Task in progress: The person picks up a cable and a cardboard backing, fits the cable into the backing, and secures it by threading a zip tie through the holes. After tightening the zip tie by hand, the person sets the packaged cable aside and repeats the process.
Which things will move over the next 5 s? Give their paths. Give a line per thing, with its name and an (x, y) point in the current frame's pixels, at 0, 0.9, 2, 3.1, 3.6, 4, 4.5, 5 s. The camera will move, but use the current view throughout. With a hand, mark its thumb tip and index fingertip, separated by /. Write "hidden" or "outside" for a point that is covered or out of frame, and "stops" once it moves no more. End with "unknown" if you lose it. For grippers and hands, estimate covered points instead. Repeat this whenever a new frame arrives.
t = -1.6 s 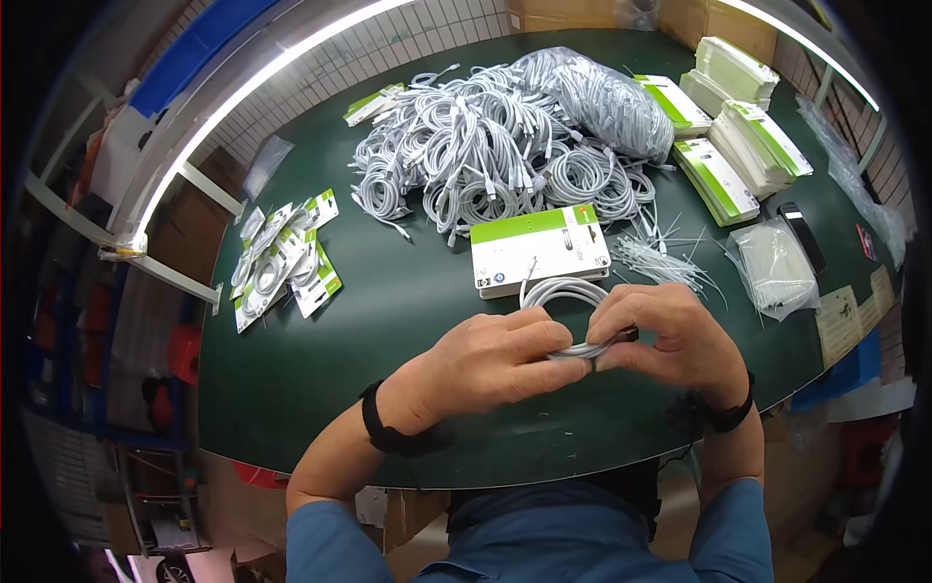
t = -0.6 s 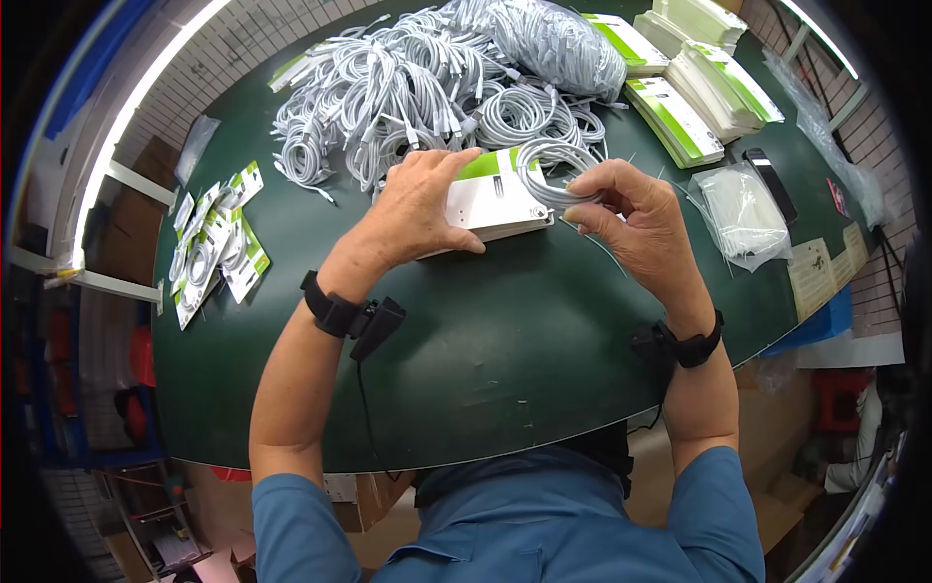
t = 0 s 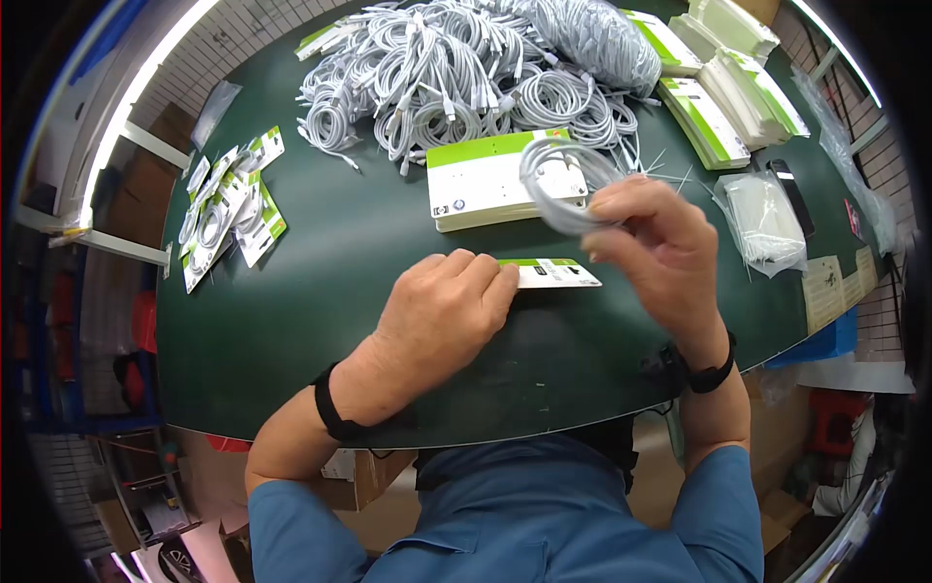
coiled white USB cable: (571, 185) (513, 220) (483, 251) (487, 248) (490, 244) (483, 236) (477, 226) (443, 223)
green and white backing card: (532, 273) (474, 299) (474, 269) (474, 264) (477, 259) (473, 247) (460, 241) (448, 226)
left hand: (494, 291)/(505, 276) (451, 278)/(510, 297) (490, 287)/(509, 280) (483, 254)/(491, 250) (481, 247)/(488, 240) (472, 248)/(475, 230) (467, 230)/(466, 213) (435, 226)/(434, 223)
right hand: (586, 237)/(593, 211) (525, 271)/(527, 254) (510, 314)/(509, 296) (515, 302)/(504, 283) (507, 295)/(500, 277) (499, 305)/(496, 283) (552, 261)/(549, 240) (615, 234)/(628, 222)

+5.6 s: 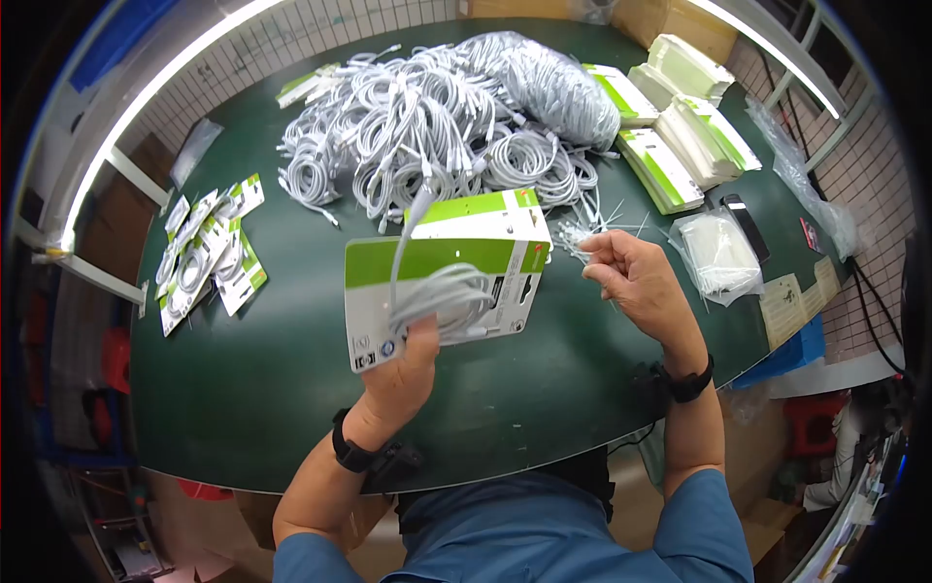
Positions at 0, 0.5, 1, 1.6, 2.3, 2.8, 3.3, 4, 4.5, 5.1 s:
coiled white USB cable: (441, 299) (608, 452) (612, 474) (614, 476) (614, 473) (624, 461) (471, 258) (481, 253) (482, 250) (490, 250)
green and white backing card: (444, 297) (541, 408) (544, 428) (544, 440) (543, 438) (547, 437) (467, 252) (469, 240) (479, 247) (485, 245)
white zip tie: (585, 258) (568, 262) (565, 320) (562, 375) (558, 376) (546, 376) (472, 337) (472, 312) (491, 321) (488, 311)
left hand: (432, 312)/(432, 298) (507, 407)/(531, 381) (503, 429)/(533, 404) (509, 433)/(538, 414) (511, 435)/(538, 414) (522, 423)/(542, 396) (456, 265)/(451, 245) (467, 259)/(466, 254) (474, 252)/(472, 246) (482, 260)/(477, 243)
right hand: (588, 267)/(589, 263) (561, 266)/(559, 262) (547, 326)/(550, 319) (544, 389)/(553, 375) (535, 391)/(544, 377) (536, 387)/(529, 376) (548, 312)/(563, 284) (509, 322)/(512, 316) (498, 316)/(496, 307) (495, 318)/(503, 310)

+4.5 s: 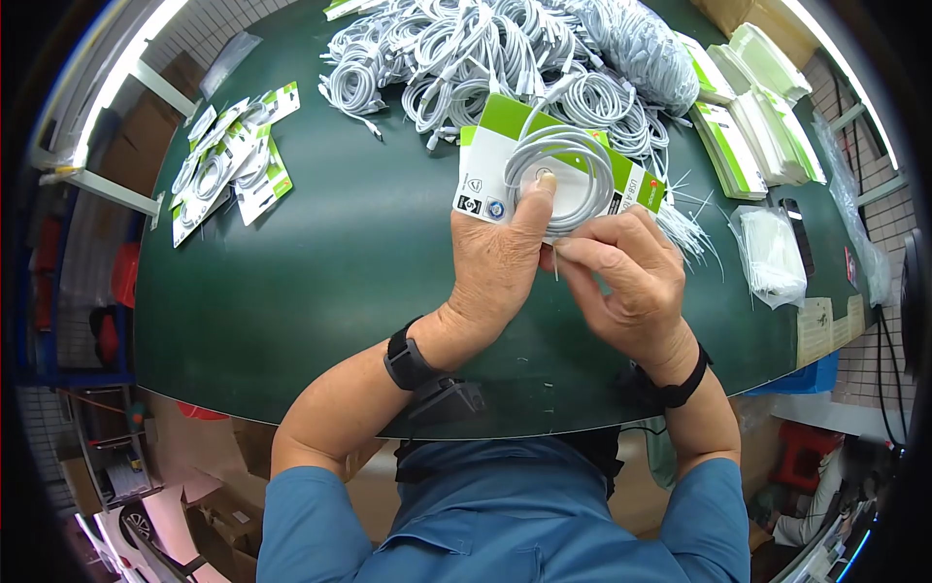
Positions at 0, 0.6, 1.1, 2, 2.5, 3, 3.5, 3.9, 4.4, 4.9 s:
coiled white USB cable: (559, 179) (568, 181) (571, 163) (583, 151) (580, 154) (582, 156) (585, 167) (577, 168) (584, 173) (587, 171)
green and white backing card: (556, 175) (564, 174) (562, 163) (570, 142) (565, 146) (569, 147) (572, 161) (567, 157) (570, 159) (571, 150)
white zip tie: (555, 262) (554, 251) (563, 256) (579, 267) (578, 275) (583, 277) (617, 212) (581, 184) (573, 219) (574, 239)
left hand: (550, 180)/(547, 173) (559, 190)/(554, 171) (551, 179)/(553, 164) (560, 158)/(549, 133) (556, 165)/(549, 136) (563, 165)/(554, 140) (567, 177)/(565, 167) (559, 181)/(554, 153) (566, 179)/(566, 166) (567, 175)/(565, 159)
right hand: (563, 259)/(568, 248) (559, 260)/(574, 253) (565, 234)/(576, 229) (561, 236)/(578, 234) (549, 262)/(572, 257) (544, 270)/(581, 258) (577, 217)/(614, 221) (593, 199)/(591, 173) (585, 231)/(577, 204) (587, 242)/(592, 227)

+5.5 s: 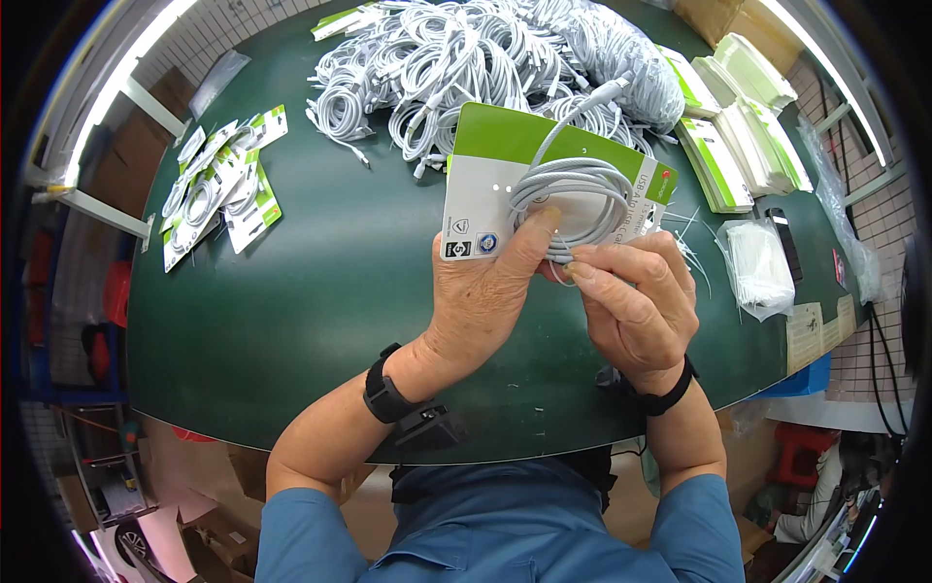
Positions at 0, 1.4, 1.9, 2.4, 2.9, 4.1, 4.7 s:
coiled white USB cable: (571, 207) (589, 220) (609, 261) (611, 275) (610, 281) (600, 245) (544, 314)
green and white backing card: (556, 188) (588, 202) (607, 239) (610, 249) (610, 257) (609, 239) (563, 302)
white zip tie: (561, 277) (559, 275) (571, 303) (574, 292) hidden (574, 274) (553, 264)
left hand: (551, 210)/(551, 196) (563, 224)/(561, 183) (587, 262)/(587, 219) (590, 271)/(594, 228) (593, 286)/(596, 232) (577, 282)/(589, 256) (549, 312)/(552, 293)
right hand: (573, 271)/(577, 265) (681, 191)/(661, 175) (632, 298)/(614, 276) (620, 289)/(608, 269) (661, 256)/(624, 235) (592, 304)/(580, 267) (563, 255)/(571, 258)

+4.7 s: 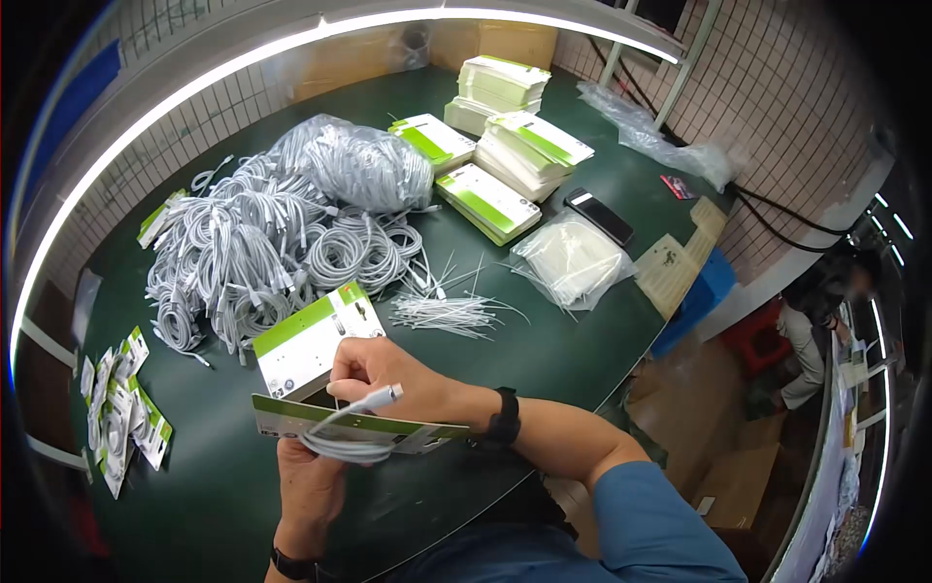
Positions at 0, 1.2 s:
green and white backing card: (357, 426) (332, 421)

